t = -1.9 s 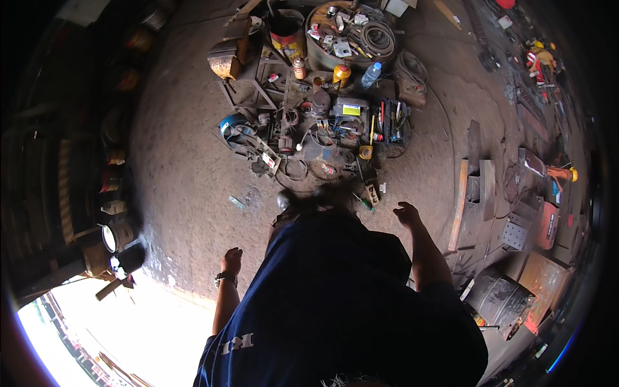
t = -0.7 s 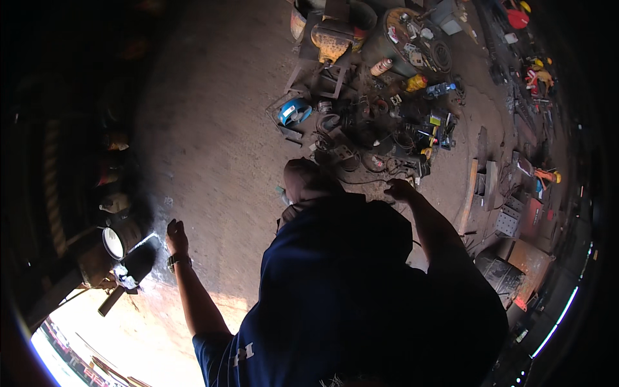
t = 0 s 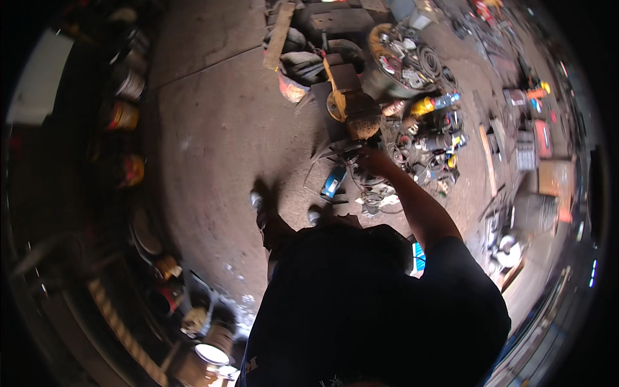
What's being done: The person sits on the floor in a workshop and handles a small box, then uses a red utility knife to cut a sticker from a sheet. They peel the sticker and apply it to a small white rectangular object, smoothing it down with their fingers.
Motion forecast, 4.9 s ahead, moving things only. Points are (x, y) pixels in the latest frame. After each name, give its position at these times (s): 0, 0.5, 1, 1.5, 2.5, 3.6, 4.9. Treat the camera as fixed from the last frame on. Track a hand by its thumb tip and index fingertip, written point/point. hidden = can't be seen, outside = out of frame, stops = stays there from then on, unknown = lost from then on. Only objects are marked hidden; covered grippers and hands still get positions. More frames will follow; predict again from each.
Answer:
left hand: (273, 303)/(271, 303) (150, 156)/(151, 155) (231, 118)/(228, 116) (277, 34)/(274, 36) (253, 33)/(253, 33) (284, 5)/(284, 5) outside
right hand: (357, 161)/(358, 152) (360, 226)/(368, 222) (366, 177)/(373, 176) (295, 229)/(301, 236) (308, 177)/(314, 185) (262, 104)/(268, 113) (298, 8)/(310, 15)

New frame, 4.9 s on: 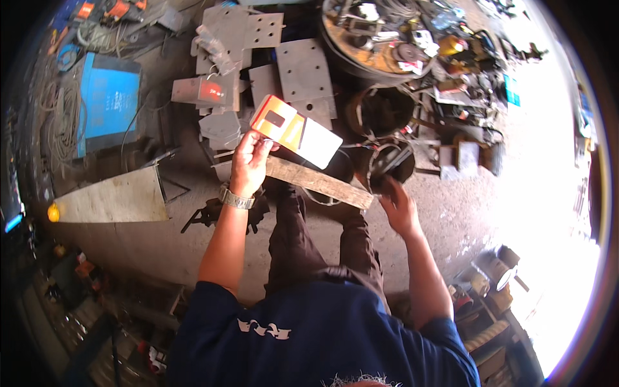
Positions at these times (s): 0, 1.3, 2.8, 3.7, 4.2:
small white and red cardboard box: (296, 132) (477, 237) (472, 210) (479, 214) (479, 215)
left hand: (269, 140)/(271, 133) (458, 261)/(457, 240) (459, 238)/(463, 225) (457, 224)/(464, 204) (448, 231)/(456, 208)
right hand: (381, 199)/(389, 178) (470, 243)/(500, 241) (438, 255)/(466, 209) (469, 251)/(458, 241) (493, 268)/(486, 236)

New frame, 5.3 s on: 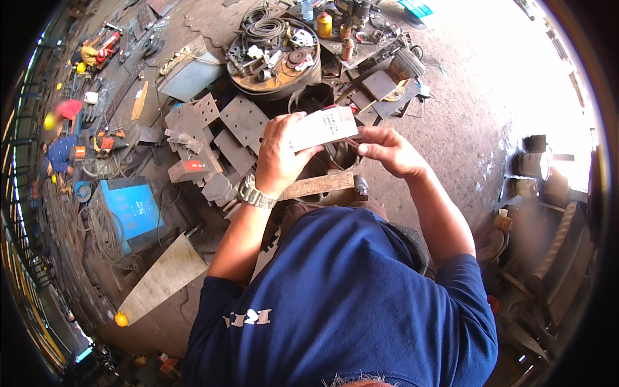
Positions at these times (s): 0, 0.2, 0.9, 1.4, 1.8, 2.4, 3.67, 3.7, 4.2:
small white and red cardboard box: (322, 129) (325, 130) (333, 156) (343, 168) (333, 174) (340, 174) (332, 139) (334, 137) (340, 113)
left hand: (318, 147)/(302, 114) (318, 146)/(307, 115) (326, 146)/(342, 130) (341, 141)/(346, 139) (350, 164)/(354, 155) (339, 152)/(345, 146) (317, 157)/(324, 151) (317, 157)/(322, 151) (329, 161)/(343, 146)
right hand: (358, 151)/(344, 133) (348, 150)/(337, 137) (353, 158)/(345, 152) (364, 170)/(355, 157) (358, 168)/(353, 152) (349, 167)/(348, 154) (367, 170)/(361, 139) (370, 169)/(371, 134) (364, 137)/(362, 117)

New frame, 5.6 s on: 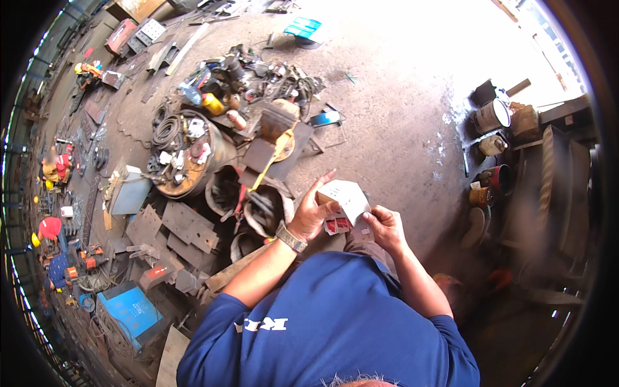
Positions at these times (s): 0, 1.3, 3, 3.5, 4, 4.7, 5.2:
small white and red cardboard box: (342, 204) (334, 51) (321, 41) (278, 31) (272, 32) (277, 50) (280, 51)
left hand: (341, 204)/(339, 175) (334, 44)/(321, 46) (311, 45)/(315, 58) (277, 25)/(275, 37) (274, 25)/(269, 38) (284, 46)/(270, 53) (283, 43)/(277, 60)
right hand: (363, 214)/(365, 218) (460, 89)/(461, 92) outside (267, 25)/(267, 28) (267, 31)/(266, 33) (194, 90)/(190, 92) (198, 87)/(193, 89)

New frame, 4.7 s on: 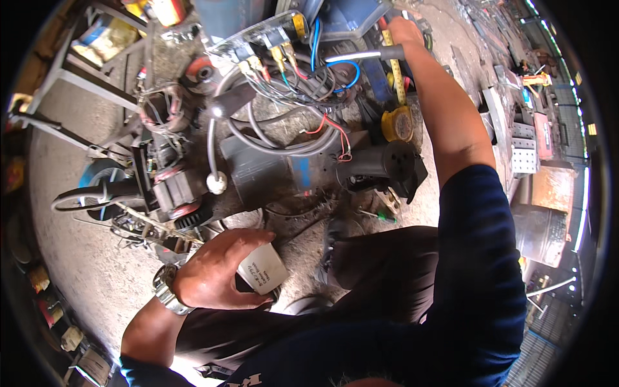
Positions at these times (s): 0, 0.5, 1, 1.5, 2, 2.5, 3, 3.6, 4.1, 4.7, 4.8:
small white and red cardboard box: (261, 268) (213, 272) (209, 257) (215, 272) (180, 334) (207, 325) (236, 345) (239, 344) (244, 358) (252, 354) (253, 354)
red utility knife: (383, 23) (383, 23) (380, 8) (540, 147) outside outside outside (341, 383) outside stops
left hand: (262, 298)/(270, 239) (234, 313)/(194, 228) (219, 299)/(187, 214) (138, 272)/(153, 238) (106, 369)/(105, 305) (136, 352)/(138, 307) (189, 372)/(160, 321) (205, 368)/(175, 320) (195, 382)/(174, 342) (207, 372)/(178, 336) (212, 370)/(183, 338)
right hand: (386, 23)/(390, 21) (385, 29)/(391, 24) (374, 12)/(380, 5) (527, 110)/(530, 100) (443, 341)/(453, 330) (392, 352)/(399, 348) (391, 327)/(383, 318) (352, 325)/(344, 321) (367, 330)/(369, 338) (368, 334)/(370, 341) (372, 331)/(376, 337)

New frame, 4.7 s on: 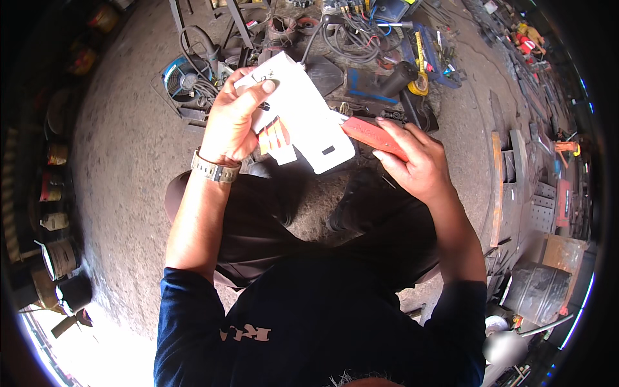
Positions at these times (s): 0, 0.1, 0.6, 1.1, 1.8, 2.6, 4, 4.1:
small white and red cardboard box: (293, 111) (294, 110) (295, 115) (293, 119) (306, 131) (293, 144) (325, 107) (323, 108)
red utility knife: (375, 136) (376, 132) (381, 127) (375, 126) (384, 126) (378, 128) (381, 157) (382, 166)
left hand: (265, 82)/(258, 70) (269, 83)/(261, 71) (272, 90)/(265, 73) (272, 96)/(269, 75) (288, 98)/(286, 79) (280, 107)/(285, 86) (288, 119)/(283, 70) (283, 120)/(284, 78)
right hand: (382, 151)/(385, 118) (385, 150)/(389, 117) (389, 145)/(392, 113) (386, 146)/(390, 113) (391, 145)/(395, 110) (387, 149)/(388, 116) (394, 155)/(375, 153) (394, 161)/(375, 156)

